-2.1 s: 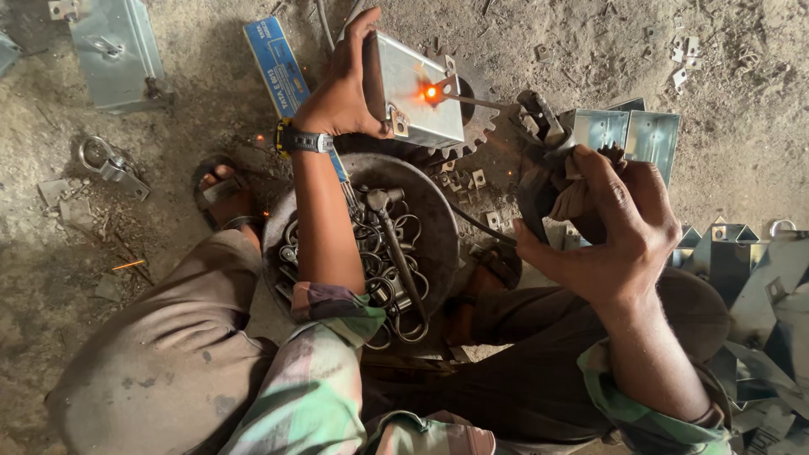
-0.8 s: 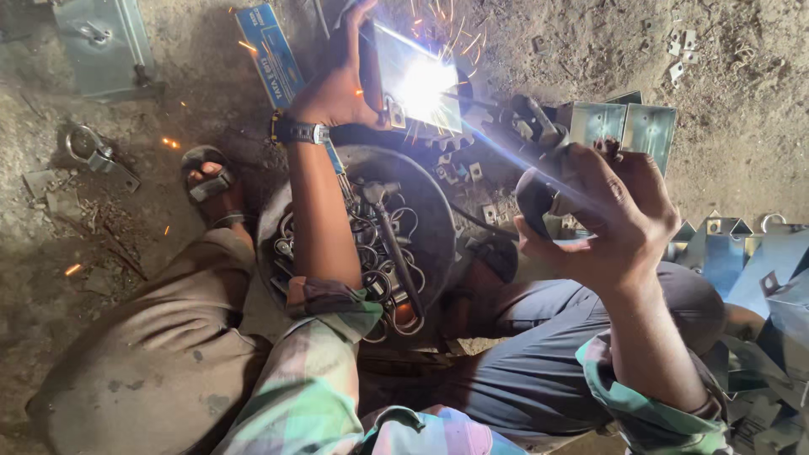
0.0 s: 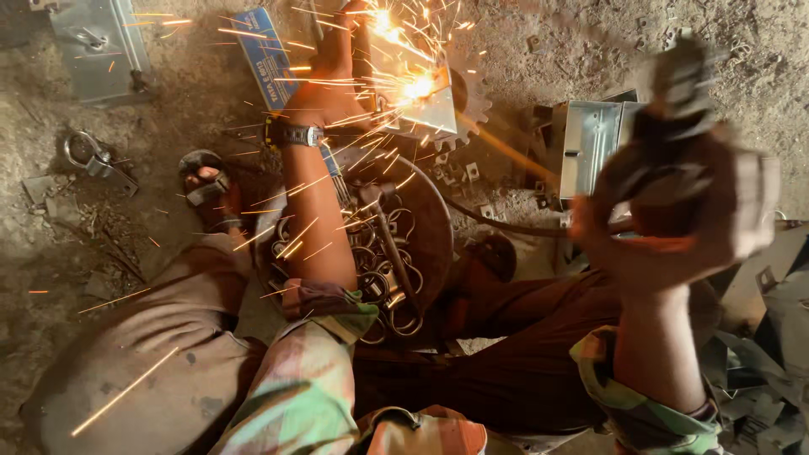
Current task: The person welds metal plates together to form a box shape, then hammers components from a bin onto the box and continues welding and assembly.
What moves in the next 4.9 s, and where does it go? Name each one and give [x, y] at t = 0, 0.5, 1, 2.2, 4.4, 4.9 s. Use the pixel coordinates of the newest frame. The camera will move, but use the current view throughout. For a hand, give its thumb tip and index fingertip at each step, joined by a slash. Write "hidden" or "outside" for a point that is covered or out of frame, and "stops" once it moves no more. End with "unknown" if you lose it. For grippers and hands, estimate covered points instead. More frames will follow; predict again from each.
galvanized metal box: [407, 78] [385, 81] hidden hidden hidden hidden
welding electrode holder with rod: [670, 133] [641, 183] [641, 169] [802, 141] [443, 182] [438, 188]
left hand: [383, 121]/[362, 3] [390, 102]/outside unknown
right hand: [591, 179]/[663, 130] [643, 163]/[649, 157] [624, 165]/[624, 161] outside [477, 184]/[460, 190] [319, 265]/[328, 248]

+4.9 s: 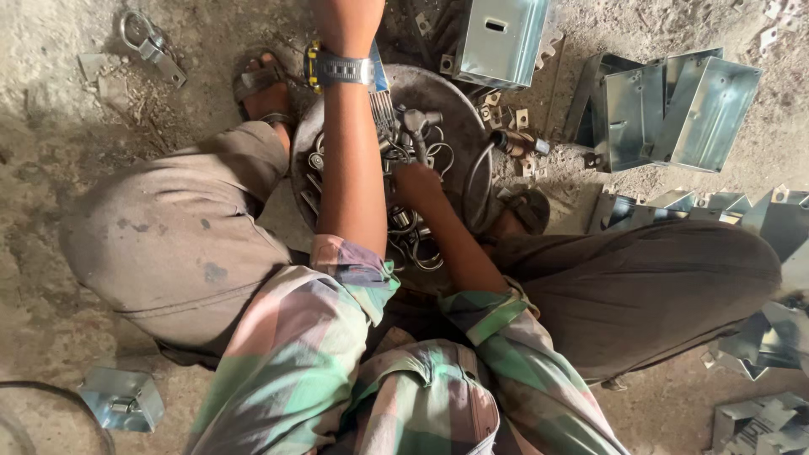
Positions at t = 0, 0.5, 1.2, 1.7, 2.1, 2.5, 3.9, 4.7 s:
galvanized metal box: [502, 38] [502, 38] [502, 38] [502, 38] [502, 38] [514, 29] [487, 24] outside
metal ring latch with flat tab: hidden [421, 153] outside [533, 16] [517, 37] [519, 17] outside outside
right hand: [387, 201]/[398, 186] [421, 158]/[420, 150] [559, 1]/outside [518, 34]/[522, 45] [520, 42]/[520, 48] [533, 4]/outside [489, 102]/[513, 92] outside

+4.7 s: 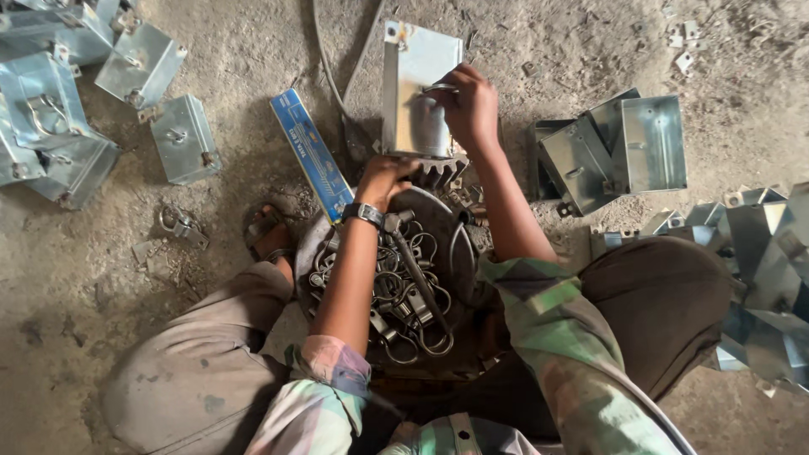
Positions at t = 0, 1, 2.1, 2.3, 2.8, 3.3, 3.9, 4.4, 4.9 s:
galvanized metal box: [421, 91] [414, 113] stops
welding electrode holder with rod: [471, 215] [487, 217] [520, 211] [522, 218] [517, 213] stops
metal ring latch with flat tab: [436, 88] [422, 103] [414, 103] [408, 104] [406, 105] [403, 102] [409, 103] stops
left hand: [406, 164]/[399, 146] [415, 102]/[427, 97] [410, 96]/[410, 94] [405, 98]/[406, 96] [399, 91]/[399, 93] [394, 91]/[395, 93] [407, 93]/[403, 91] stops
right hand: [438, 86]/[438, 86] [517, 212]/[493, 220] [474, 222]/[537, 211] [471, 218]/[530, 212] [468, 223]/[526, 216] stops

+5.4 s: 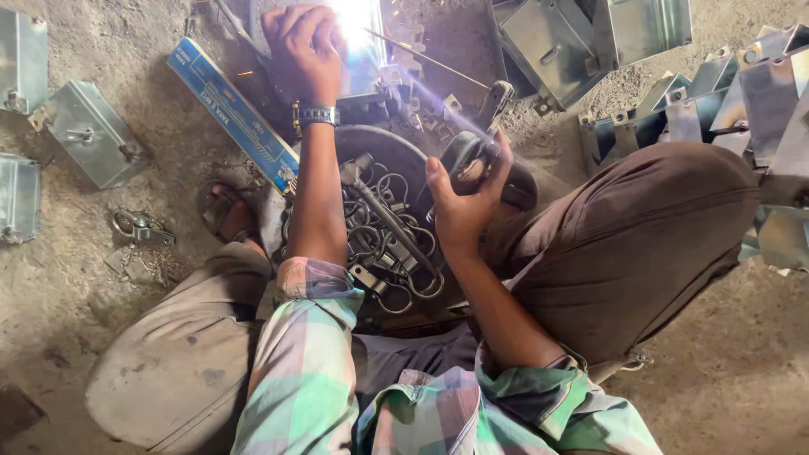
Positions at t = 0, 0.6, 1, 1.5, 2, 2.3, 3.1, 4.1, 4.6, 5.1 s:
galvanized metal box: [350, 43] [350, 43] [350, 43] [350, 43] [350, 43] [350, 43] [350, 43] outside outside [281, 17]
welding electrode holder with rod: [480, 133] [481, 131] [479, 129] [480, 129] [480, 129] [479, 124] [535, 127] [528, 128] [519, 118] [479, 138]
metal ring latch with flat tab: hidden hidden hidden hidden [353, 25] [349, 23] [341, 20] outside outside outside
left hand: [329, 18]/[328, 14] [331, 21]/[328, 12] [332, 17]/[330, 15] [331, 21]/[328, 16] [340, 18]/[330, 13] [327, 20]/[324, 18] [348, 50]/[290, 34] [282, 9]/outside [247, 56]/[184, 12] [286, 74]/[177, 18]
right hand: [432, 160]/[496, 129] [432, 160]/[497, 128] [430, 161]/[494, 127] [431, 162]/[488, 134] [432, 158]/[497, 127] [430, 161]/[496, 125] [485, 141]/[549, 131] [507, 120]/[556, 114] [507, 110]/[543, 110] [510, 106]/[489, 124]

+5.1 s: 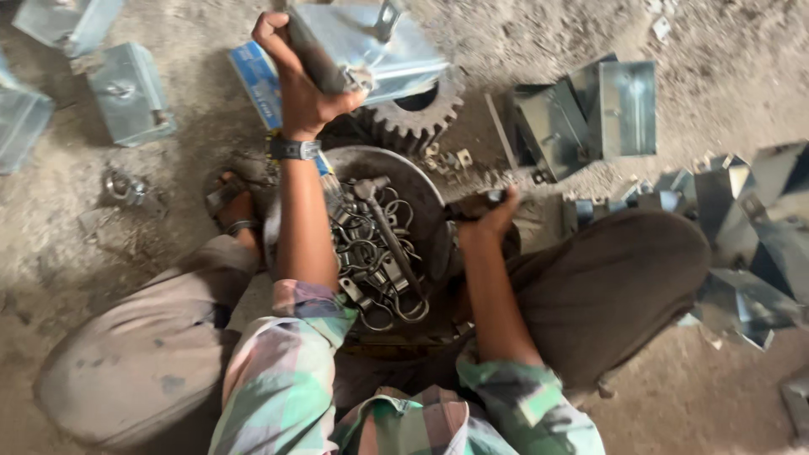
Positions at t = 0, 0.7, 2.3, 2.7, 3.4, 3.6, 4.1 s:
galvanized metal box: [369, 53] [398, 115] [406, 111] [374, 87] [344, 36] [338, 40] [409, 69]
welding electrode holder with rod: [480, 205] [456, 234] hidden hidden [448, 230] hidden hidden
metal ring latch with flat tab: [386, 21] hidden hidden [384, 61] [342, 8] [386, 73] [412, 84]
small metal hammer: [391, 238] [391, 238] [446, 145] [446, 177] [356, 246] [363, 266] [363, 266]
left hand: [356, 96]/[287, 23] [408, 106]/[389, 60] [443, 105]/[430, 81] [312, 32]/[330, 40] outside [350, 56]/outside [447, 143]/[438, 120]
right hand: [514, 186]/[493, 195] [488, 197]/[480, 196] [449, 161]/[443, 174] [450, 189]/[444, 206] [361, 229]/[384, 225] [448, 158]/[420, 152] [454, 145]/[443, 141]

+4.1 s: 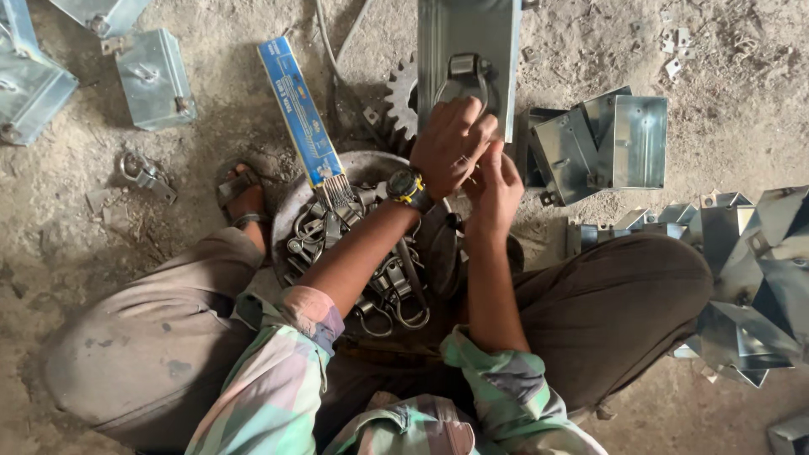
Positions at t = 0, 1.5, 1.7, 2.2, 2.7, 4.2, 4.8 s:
galvanized metal box: [468, 66] [466, 100] [391, 76] [375, 82] [384, 93] [385, 76] [385, 88]
welding electrode holder with rod: hidden hidden hidden [462, 224] [516, 207] [465, 189] [476, 179]
metal ring latch with flat tab: [464, 81] [461, 123] [429, 97] [376, 75] [386, 90] hidden hidden
left hand: [491, 143]/[490, 119] [461, 155]/[471, 143] [391, 79]/[372, 70] [326, 43]/[346, 48] [333, 52]/[339, 54] [329, 55]/[344, 62] [329, 62]/[342, 72]
right hand: [501, 145]/[484, 140] [493, 162]/[487, 167] [520, 164]/[502, 170] [486, 214]/[474, 217] [495, 197]/[530, 204] [417, 220]/[483, 178] [429, 218]/[491, 177]

